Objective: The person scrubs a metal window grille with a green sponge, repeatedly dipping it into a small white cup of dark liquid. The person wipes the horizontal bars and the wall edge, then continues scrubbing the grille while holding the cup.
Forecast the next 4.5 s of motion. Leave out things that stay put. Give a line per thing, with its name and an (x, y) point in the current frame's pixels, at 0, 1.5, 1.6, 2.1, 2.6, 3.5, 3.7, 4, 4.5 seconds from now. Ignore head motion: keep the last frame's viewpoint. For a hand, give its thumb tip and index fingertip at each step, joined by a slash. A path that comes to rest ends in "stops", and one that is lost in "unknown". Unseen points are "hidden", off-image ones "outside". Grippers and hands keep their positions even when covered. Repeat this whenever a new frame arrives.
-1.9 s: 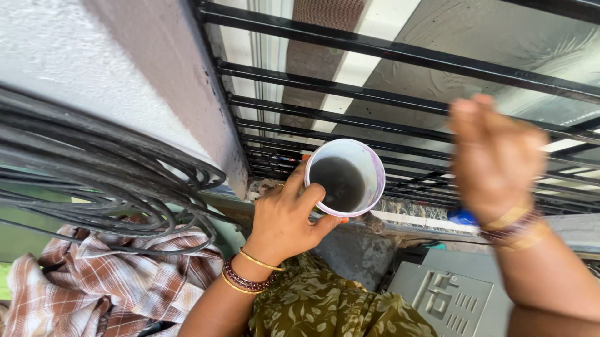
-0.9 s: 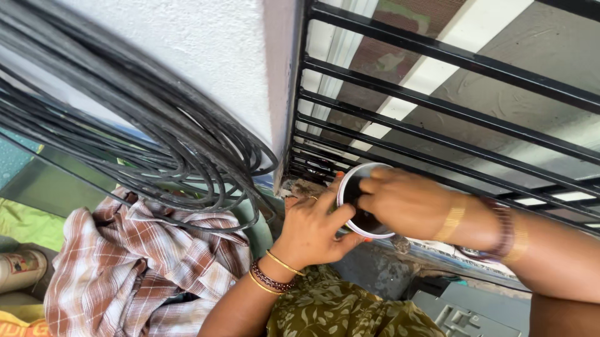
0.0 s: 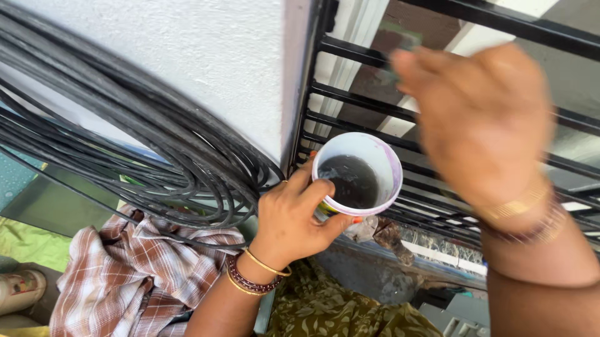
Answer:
small white plastic cup: (356, 176) (445, 208) (449, 212) (456, 211) (426, 217) (401, 176) (389, 173) (394, 176) (423, 191)
green sponge: (403, 52) (582, 137) (593, 142) (477, 182) (409, 205) (431, 71) (442, 8) hidden hidden
left hand: (350, 214)/(326, 193) (441, 237)/(418, 203) (444, 239)/(422, 206) (439, 246)/(424, 218) (417, 255)/(402, 226) (394, 221)/(366, 193) (386, 220)/(355, 192) (388, 218)/(361, 190) (414, 232)/(387, 201)
right hand: (403, 77)/(392, 58) (592, 160)/(548, 130) (598, 163)/(558, 134) (571, 217)/(542, 181) (444, 236)/(427, 224) (398, 19)/outside (434, 38)/(449, 8) (425, 20)/(423, 15) (598, 100)/outside

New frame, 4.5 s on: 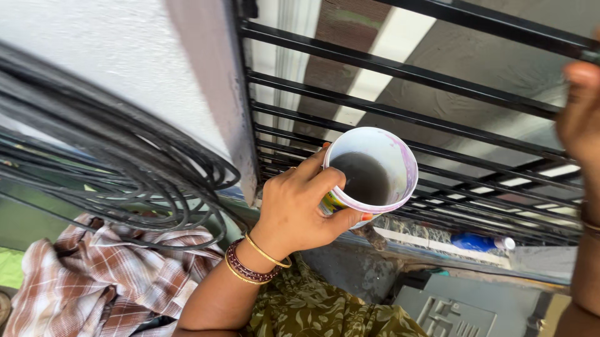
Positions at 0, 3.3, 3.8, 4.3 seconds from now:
small white plastic cup: (369, 173) (302, 146) (300, 138) (297, 136)
left hand: (364, 215)/(336, 187) (306, 187)/(274, 164) (306, 181)/(273, 156) (300, 180)/(268, 153)
right hand: (512, 70)/(517, 60) outside outside unknown

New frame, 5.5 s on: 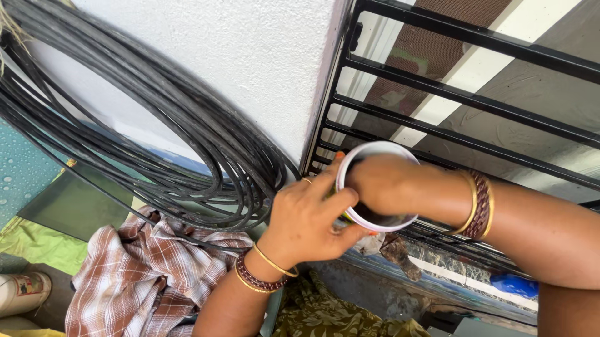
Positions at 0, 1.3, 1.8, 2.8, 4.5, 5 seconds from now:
small white plastic cup: (378, 187) (363, 184) (391, 192) (382, 230) (377, 182) (376, 178)
left hand: (367, 223)/(347, 200) (358, 221)/(339, 198) (378, 233)/(357, 206) (371, 266)/(359, 239) (372, 220)/(347, 196) (370, 215)/(345, 193)
right hand: (362, 200)/(361, 198) (384, 197)/(368, 179) (377, 220)/(367, 205) (376, 262)/(389, 246) unknown

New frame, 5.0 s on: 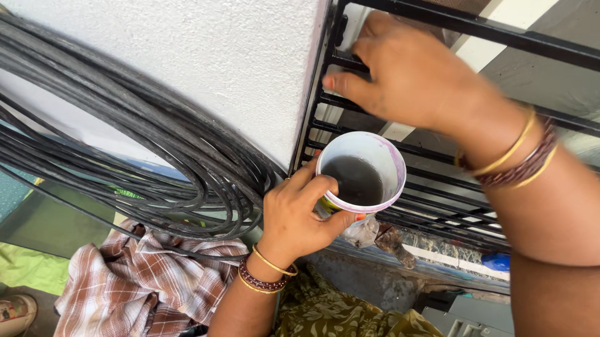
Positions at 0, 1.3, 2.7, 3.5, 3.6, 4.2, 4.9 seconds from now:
small white plastic cup: (360, 174) (317, 258) (306, 259) (298, 259) (298, 260) (300, 262) (335, 259)
left hand: (358, 212)/(331, 193) (316, 290)/(303, 280) (310, 288)/(296, 281) (304, 286)/(289, 280) (303, 286)/(289, 280) (305, 288)/(291, 280) (331, 285)/(323, 274)
right hand: (337, 86)/(363, 63) (317, 213)/(308, 207) (307, 200)/(316, 187) (301, 206)/(302, 189) (300, 207)/(303, 189) (316, 218)/(309, 205) (321, 270)/(313, 263)

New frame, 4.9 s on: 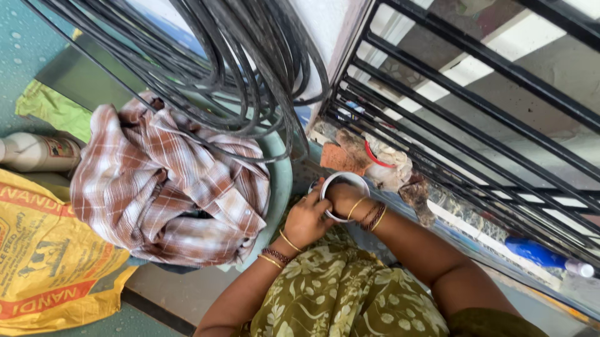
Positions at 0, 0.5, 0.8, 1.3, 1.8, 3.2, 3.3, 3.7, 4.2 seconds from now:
small white plastic cup: (344, 197) (347, 199) (342, 182) (335, 153) (323, 155) stops
green sponge: hidden hidden hidden (328, 145) hidden (340, 133) (333, 119) (326, 112) (322, 111)
left hand: (333, 220)/(327, 207) (336, 223)/(330, 210) (334, 207)/(328, 193) (327, 180)/(323, 161) (325, 179)/(314, 171) (327, 180)/(316, 172) (328, 180)/(318, 169) (328, 180)/(317, 168) (329, 177)/(322, 167)
right hand: (327, 205)/(321, 197) (332, 208)/(327, 199) (339, 189)/(336, 178) (321, 153)/(334, 161) (351, 148)/(343, 137) (345, 137)/(346, 131) (342, 129)/(338, 121) (318, 124)/(335, 96) (314, 127)/(327, 97)

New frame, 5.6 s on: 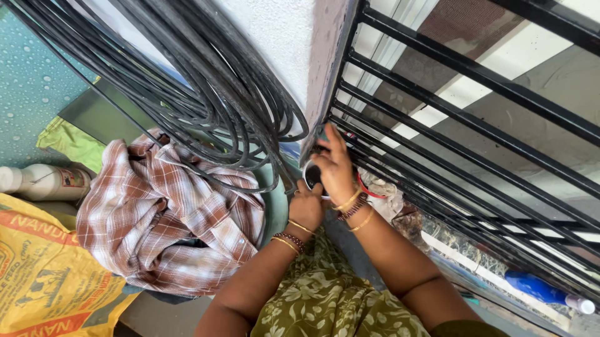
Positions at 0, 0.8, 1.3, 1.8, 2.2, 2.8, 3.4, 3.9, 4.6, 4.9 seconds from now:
green sponge: (320, 140) (324, 127) (322, 162) (321, 185) (320, 183) (318, 181) hidden hidden hidden hidden
right hand: (315, 159)/(327, 125) (312, 170)/(325, 132) (369, 138)/(367, 112) (357, 196)/(350, 179) (319, 187)/(322, 184) (330, 183)/(322, 172) (341, 97)/(347, 94) (412, 146)/(426, 131) (355, 71)/(365, 65) (391, 107)/(406, 97)

